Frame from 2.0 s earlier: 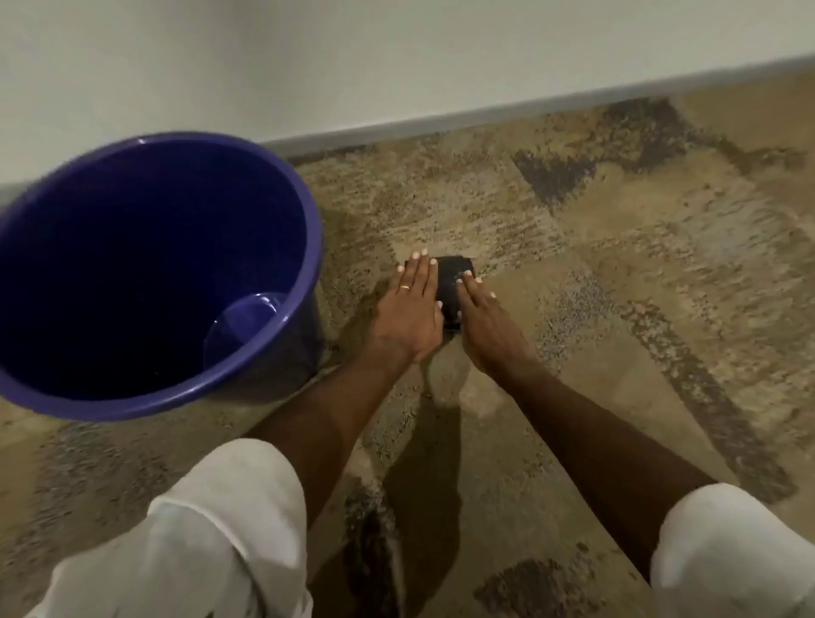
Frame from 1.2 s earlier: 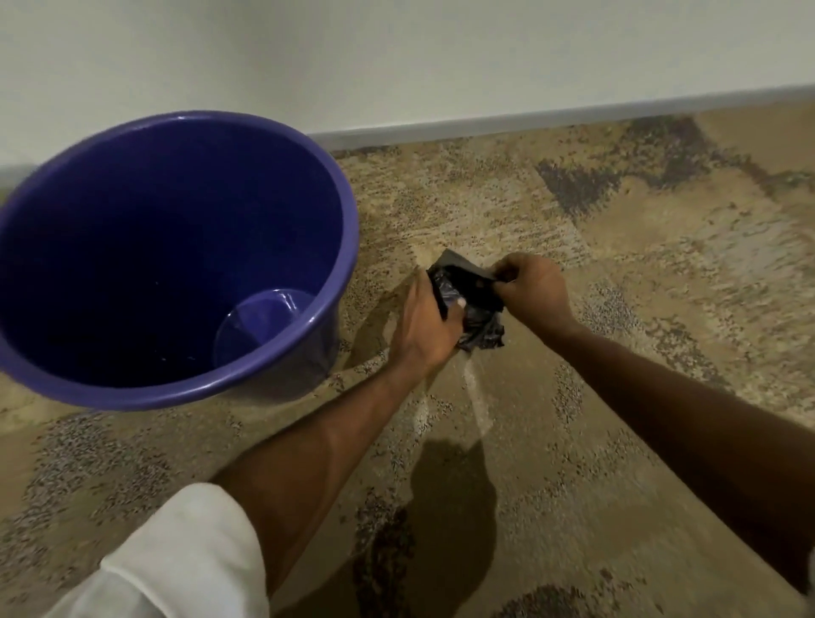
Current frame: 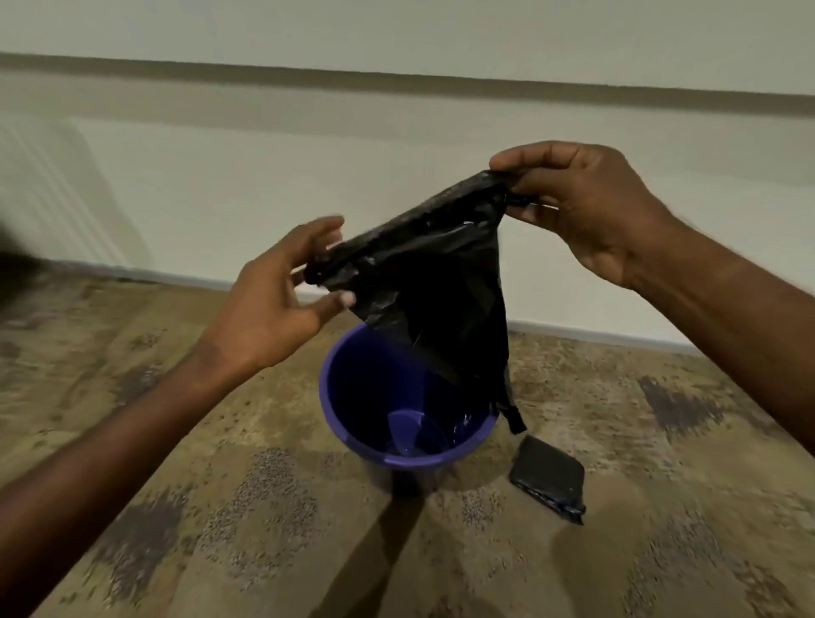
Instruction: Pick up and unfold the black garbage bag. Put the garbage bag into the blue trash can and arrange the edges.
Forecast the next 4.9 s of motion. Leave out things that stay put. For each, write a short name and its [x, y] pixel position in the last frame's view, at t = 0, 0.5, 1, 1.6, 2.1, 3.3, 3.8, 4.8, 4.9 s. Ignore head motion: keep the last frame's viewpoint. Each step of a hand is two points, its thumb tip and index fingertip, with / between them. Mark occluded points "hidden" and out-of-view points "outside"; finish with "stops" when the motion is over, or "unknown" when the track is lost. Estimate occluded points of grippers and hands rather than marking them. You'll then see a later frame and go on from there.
black garbage bag: [436, 283] [348, 302] [353, 358] [422, 359] [430, 374] [421, 408] [415, 403] [417, 423] [416, 408]
left hand: [357, 290]/[345, 221] [306, 231]/[306, 217] [330, 286]/[349, 308] [304, 374]/[318, 375] [281, 370]/[279, 361] [356, 445]/[365, 363] [353, 436]/[349, 353] [360, 493]/[337, 377] [348, 470]/[346, 366]
right hand: [514, 193]/[497, 171] [417, 145]/[386, 114] [368, 359]/[381, 318] [534, 300]/[543, 314] [568, 319]/[549, 314] [533, 382]/[534, 367] [517, 382]/[511, 343] [483, 422]/[481, 397] [491, 368]/[489, 362]

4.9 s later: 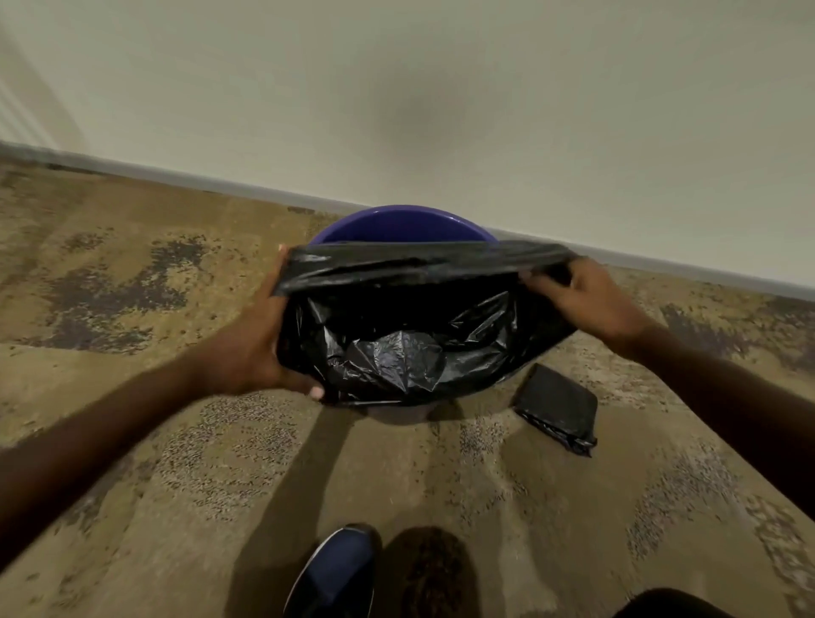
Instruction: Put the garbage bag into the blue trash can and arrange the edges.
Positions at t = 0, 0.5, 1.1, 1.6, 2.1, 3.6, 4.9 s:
black garbage bag: [418, 322] [415, 288] [422, 287] [422, 322] [420, 311] [411, 316] [424, 286]
left hand: [325, 397]/[324, 264] [343, 222]/[333, 207] [342, 207]/[351, 198] [339, 216]/[358, 225] [332, 232]/[355, 229] [322, 283]/[356, 233] [305, 252]/[312, 163]
right hand: [521, 274]/[517, 267] [458, 229]/[461, 207] [444, 194]/[434, 189] [477, 219]/[462, 217] [449, 212]/[468, 192] [502, 248]/[501, 248] [538, 193]/[536, 219]

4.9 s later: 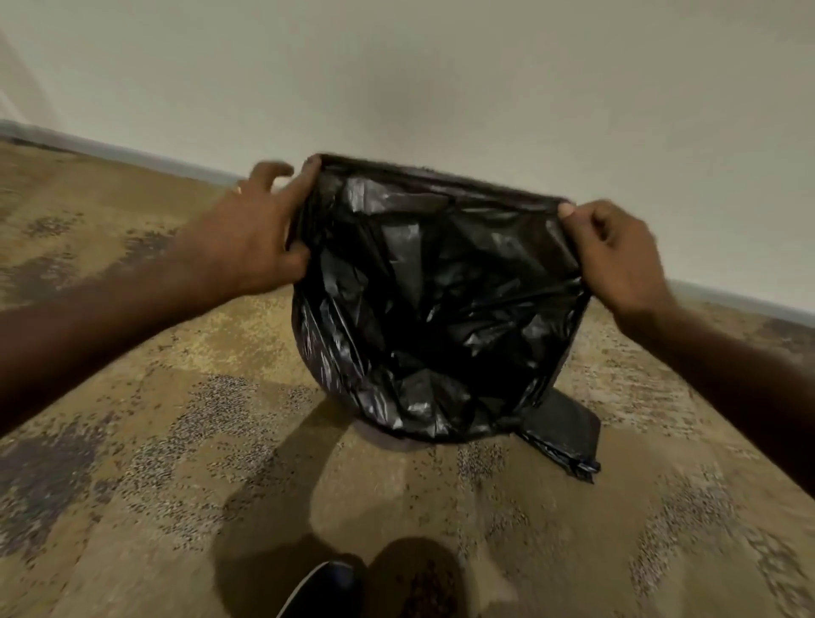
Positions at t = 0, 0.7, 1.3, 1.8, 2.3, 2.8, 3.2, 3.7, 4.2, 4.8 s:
black garbage bag: [436, 299] [436, 295] [450, 283] [428, 346] [430, 364] [419, 272] [416, 274] [424, 303] [429, 327] [423, 337]
left hand: [302, 254]/[315, 154] [272, 281]/[323, 199] [261, 261]/[293, 148] [290, 404]/[277, 251] [320, 428]/[301, 279] [363, 202]/[362, 242] [370, 226]/[350, 255] [360, 352]/[347, 282] [353, 432]/[367, 401] [325, 457]/[331, 430]
right hand: [568, 203]/[562, 231] [589, 198]/[595, 241] [646, 180]/[617, 179] [560, 306]/[561, 284] [570, 322]/[563, 298] [479, 205]/[493, 237] [485, 236]/[497, 252] [553, 334]/[532, 281] [549, 426]/[542, 409] [512, 479]/[496, 459]

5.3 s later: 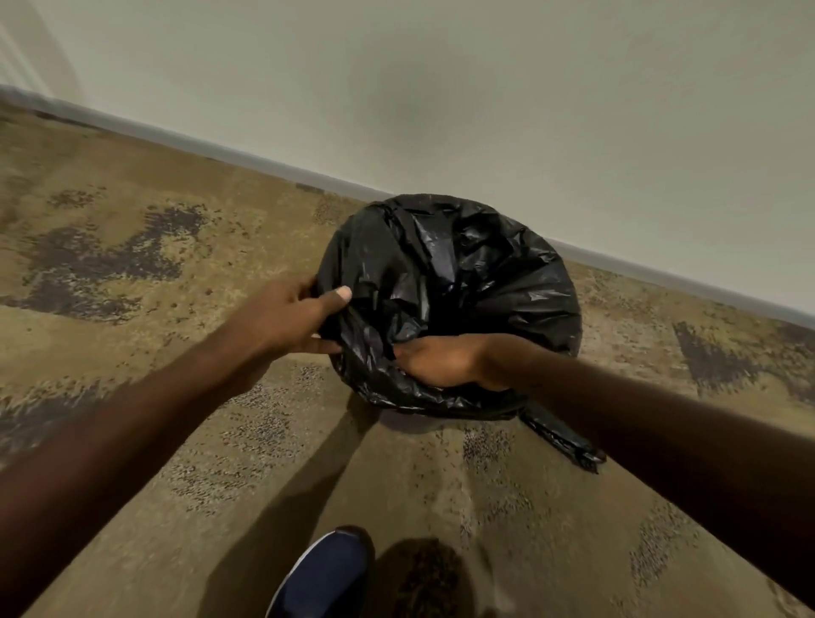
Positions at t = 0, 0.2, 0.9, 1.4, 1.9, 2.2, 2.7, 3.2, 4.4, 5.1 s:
black garbage bag: [448, 303] [443, 306] [445, 307] [443, 305] [441, 306] [440, 305] [442, 302] [438, 306] outside outside
blue plastic trash can: [443, 316] [443, 316] [443, 316] [443, 316] [443, 316] [443, 316] [443, 316] [435, 315] outside outside
left hand: [350, 284]/[357, 283] [318, 275]/[345, 295] [342, 289]/[339, 245] [338, 281]/[351, 257] [363, 277]/[354, 210] [358, 287]/[350, 216] [363, 302]/[351, 218] [334, 252]/[341, 242] outside outside
right hand: [391, 358]/[375, 359] [396, 358]/[383, 364] [403, 291]/[399, 301] [393, 364]/[391, 355] [463, 331]/[438, 293] [433, 300]/[428, 285] [414, 329]/[396, 317] [560, 314]/[558, 287] outside outside

